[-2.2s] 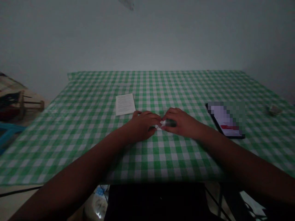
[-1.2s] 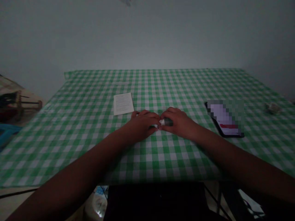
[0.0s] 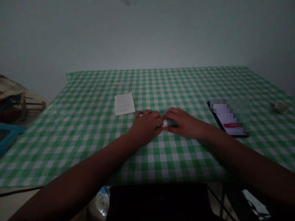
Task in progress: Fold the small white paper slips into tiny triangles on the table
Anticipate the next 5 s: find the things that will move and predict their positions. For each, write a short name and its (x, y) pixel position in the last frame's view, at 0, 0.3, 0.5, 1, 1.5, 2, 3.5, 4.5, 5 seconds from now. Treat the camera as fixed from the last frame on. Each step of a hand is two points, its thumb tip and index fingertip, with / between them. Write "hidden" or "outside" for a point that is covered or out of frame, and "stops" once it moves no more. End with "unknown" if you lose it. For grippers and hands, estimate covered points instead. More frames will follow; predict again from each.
small folded white paper: (165, 124) (163, 125) (163, 126) (162, 126) (164, 126) (162, 125) (159, 130) (161, 129) (161, 128)
left hand: (163, 128)/(162, 127) (159, 129)/(163, 127) (156, 129)/(163, 128) (158, 126)/(163, 123) (161, 129)/(163, 128) (157, 134)/(160, 133) (154, 128)/(160, 128) (159, 128)/(159, 129) (159, 125)/(159, 125)
right hand: (166, 129)/(163, 122) (167, 129)/(163, 123) (167, 128)/(162, 123) (167, 128)/(162, 123) (167, 129)/(162, 123) (167, 129)/(162, 122) (164, 134)/(165, 134) (164, 128)/(163, 131) (163, 124)/(164, 127)

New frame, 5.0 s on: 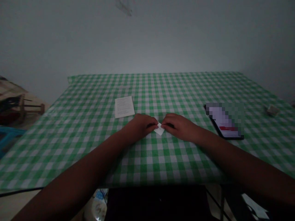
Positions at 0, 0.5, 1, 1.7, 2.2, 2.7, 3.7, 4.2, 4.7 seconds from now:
left hand: (158, 127)/(158, 127) (157, 130)/(161, 123) (156, 124)/(158, 122) (158, 131)/(158, 125) (159, 131)/(158, 126) (159, 131)/(158, 126) (151, 125)/(156, 125) stops
right hand: (162, 126)/(163, 129) (162, 125)/(163, 126) (162, 125)/(163, 126) (162, 124)/(163, 125) (163, 124)/(165, 125) (163, 128)/(162, 128) (162, 131)/(154, 127) stops

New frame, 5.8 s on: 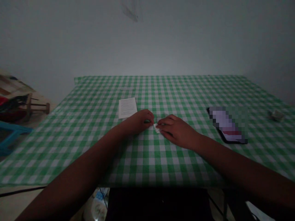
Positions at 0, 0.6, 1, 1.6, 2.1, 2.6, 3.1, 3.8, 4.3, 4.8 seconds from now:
small folded white paper: (157, 128) (157, 128) (158, 128) (162, 124) stops
left hand: (152, 124)/(154, 125) (154, 125)/(153, 125) (154, 124)/(153, 124) (157, 124)/(155, 125) (157, 124)/(160, 124) (157, 124)/(158, 124) (157, 124)/(159, 123) (160, 127)/(159, 123) (158, 130)/(159, 124) (158, 130)/(160, 123)
right hand: (162, 132)/(155, 129) (161, 135)/(155, 128) (161, 133)/(155, 127) (161, 126)/(160, 122) (162, 126)/(159, 123) (162, 127)/(160, 122) (164, 135)/(159, 122) (172, 125)/(161, 123) (178, 122)/(166, 119) (172, 128)/(161, 125)

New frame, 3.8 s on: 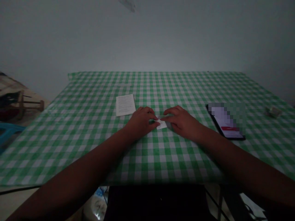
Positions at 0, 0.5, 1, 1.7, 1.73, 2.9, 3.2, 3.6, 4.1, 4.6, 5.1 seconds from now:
left hand: (159, 125)/(158, 121) (156, 129)/(157, 122) (156, 128)/(158, 121) (160, 133)/(158, 121) (160, 133)/(159, 122) (158, 125)/(161, 125) (161, 130)/(162, 126) (156, 125)/(161, 125) (160, 133)/(160, 125) (159, 129)/(160, 126) (157, 126)/(157, 127)
right hand: (171, 123)/(160, 121) (177, 120)/(164, 117) (171, 126)/(159, 123) (170, 125)/(163, 120) (169, 125)/(163, 120) (165, 124)/(162, 118) (167, 123)/(164, 120) (168, 126)/(164, 125) (166, 132)/(163, 126) (164, 126)/(163, 128) (164, 125)/(164, 127)

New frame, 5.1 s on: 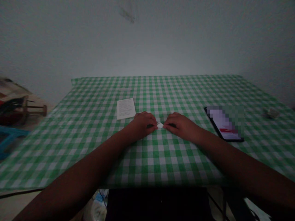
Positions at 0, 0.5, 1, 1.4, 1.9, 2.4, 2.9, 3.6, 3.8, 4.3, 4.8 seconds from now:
left hand: (157, 129)/(157, 129) (155, 128)/(155, 127) (155, 126)/(153, 126) (155, 126)/(152, 126) (155, 126)/(158, 123) stops
right hand: (164, 127)/(164, 129) (164, 127)/(164, 128) (163, 124)/(165, 127) (162, 124)/(165, 126) (161, 125)/(160, 125) stops

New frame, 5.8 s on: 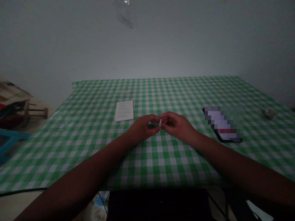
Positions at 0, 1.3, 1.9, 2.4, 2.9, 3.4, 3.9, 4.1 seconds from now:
left hand: (159, 129)/(159, 124) (161, 126)/(160, 119) (160, 125)/(161, 117) (160, 122)/(158, 120) (159, 120)/(156, 118) stops

